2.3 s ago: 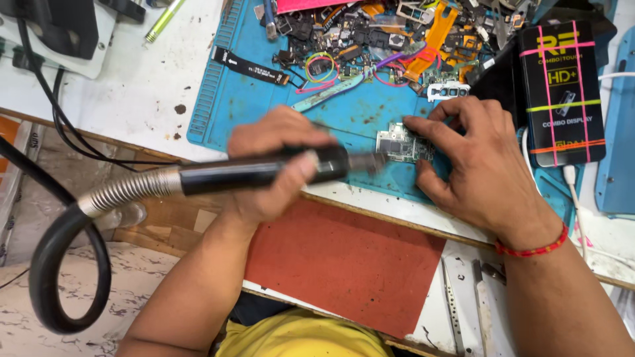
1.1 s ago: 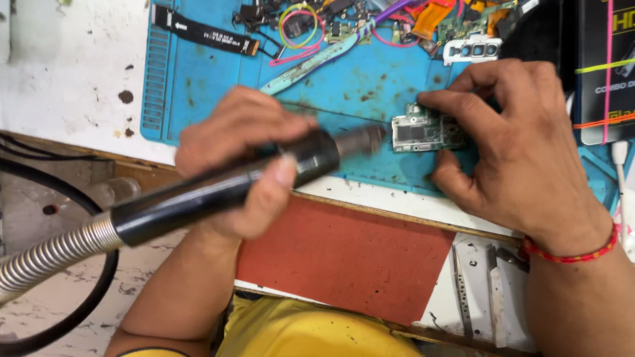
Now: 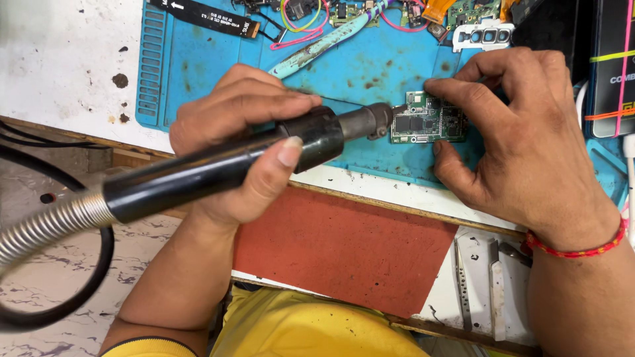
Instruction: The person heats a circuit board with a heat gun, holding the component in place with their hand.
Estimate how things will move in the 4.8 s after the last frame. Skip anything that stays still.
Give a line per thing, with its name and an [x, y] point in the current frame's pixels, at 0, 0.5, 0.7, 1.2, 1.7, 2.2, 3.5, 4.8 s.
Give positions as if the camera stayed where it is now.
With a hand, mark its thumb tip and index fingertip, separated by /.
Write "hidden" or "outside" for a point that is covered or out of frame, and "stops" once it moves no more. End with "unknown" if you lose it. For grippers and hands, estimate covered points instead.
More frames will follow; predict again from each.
black heat gun with hose: [218, 168] [217, 166] [208, 171] [201, 178] [218, 183] [223, 174] [229, 183] [226, 185]
left hand: [307, 164]/[314, 117] [305, 153]/[308, 104] [296, 165]/[308, 118] [287, 166]/[301, 122] [294, 150]/[302, 116] [297, 142]/[304, 111] [305, 166]/[308, 125] [312, 178]/[320, 136]

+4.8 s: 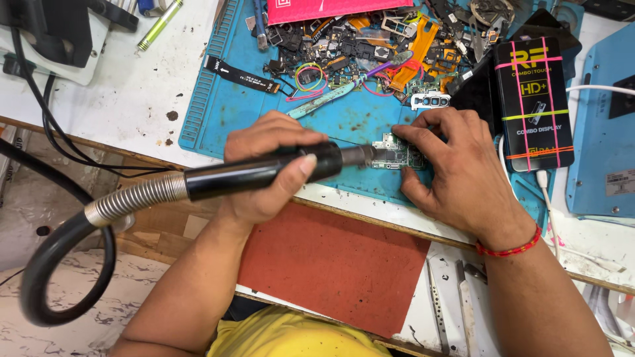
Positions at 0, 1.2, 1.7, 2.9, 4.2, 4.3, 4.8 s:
black heat gun with hose: [256, 173] [242, 168] [243, 166] [251, 171] [262, 169] [262, 183] [252, 170]
left hand: [314, 171]/[321, 147] [300, 159]/[308, 138] [302, 160]/[308, 141] [311, 166]/[315, 142] [322, 174]/[325, 142] [322, 175]/[325, 145] [312, 169]/[318, 144]

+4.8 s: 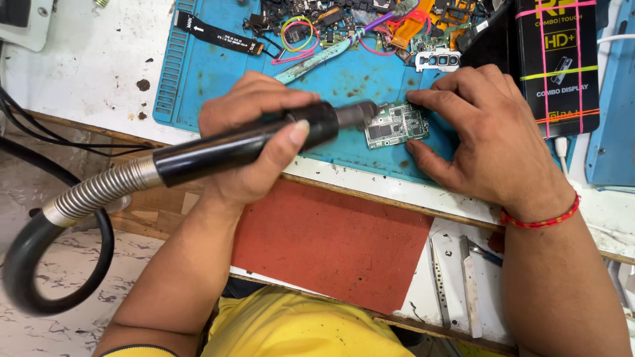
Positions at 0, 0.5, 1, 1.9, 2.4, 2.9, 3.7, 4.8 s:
black heat gun with hose: [238, 147] [286, 13] [289, 35] [275, 39] [278, 44] [275, 54] [272, 40] [277, 22]
small green circuit board: [396, 125] [400, 133] [409, 129] [411, 136] [414, 138] [416, 133] [418, 138] [421, 125]
left hand: [308, 142]/[313, 112] [379, 66]/[381, 52] [377, 71]/[386, 46] [373, 93]/[386, 58] [380, 89]/[388, 58] [383, 101]/[389, 64] [377, 91]/[382, 61] [373, 76]/[381, 47]
right hand: [414, 146]/[415, 99] [419, 155]/[425, 107] [424, 155]/[435, 106] [425, 161]/[432, 115] [432, 160]/[425, 111] [431, 157]/[430, 110] [431, 162]/[426, 112] [426, 152]/[429, 98]

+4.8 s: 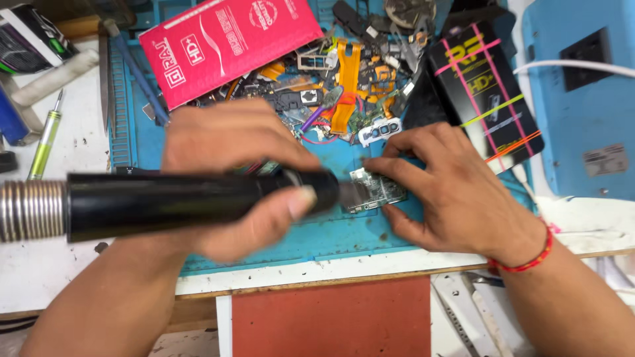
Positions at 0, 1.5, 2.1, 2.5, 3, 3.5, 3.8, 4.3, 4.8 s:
black heat gun with hose: [193, 201] [196, 205] [200, 216] [183, 223] [186, 209] [184, 218] [205, 218] [211, 216] [205, 233]
left hand: [305, 208]/[304, 173] [311, 213]/[305, 180] [311, 216]/[303, 183] [305, 218]/[301, 179] [310, 213]/[305, 176] [310, 212]/[302, 176] [311, 218]/[306, 183] stops

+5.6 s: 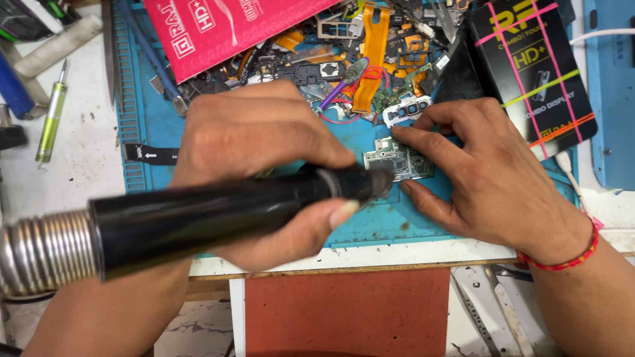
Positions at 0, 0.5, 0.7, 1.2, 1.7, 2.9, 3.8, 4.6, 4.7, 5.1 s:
black heat gun with hose: [223, 215] [217, 211] [216, 206] [232, 209] [205, 216] [209, 202] [210, 205] [204, 222] [202, 215] [209, 210]

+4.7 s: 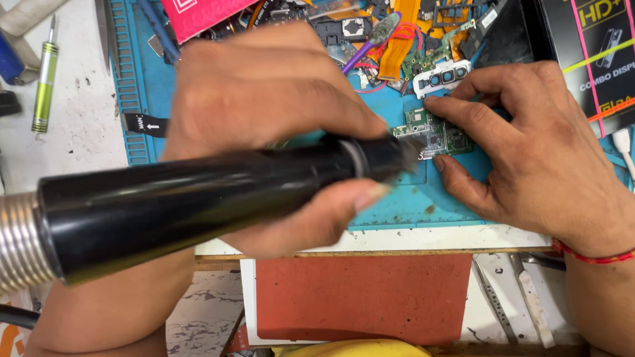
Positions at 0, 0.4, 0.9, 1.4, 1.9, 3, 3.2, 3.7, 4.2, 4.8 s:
black heat gun with hose: [208, 198] [217, 192] [222, 184] [213, 196] [216, 177] [192, 197] [216, 203] [224, 215] [218, 191] [208, 187]
left hand: [369, 203]/[359, 144] [373, 195]/[361, 140] [366, 188]/[363, 131] [365, 208]/[363, 146] [367, 187]/[359, 129] [364, 202]/[364, 138] [370, 201]/[365, 137] [374, 213]/[375, 146] [376, 204]/[375, 138] [379, 202]/[367, 136]

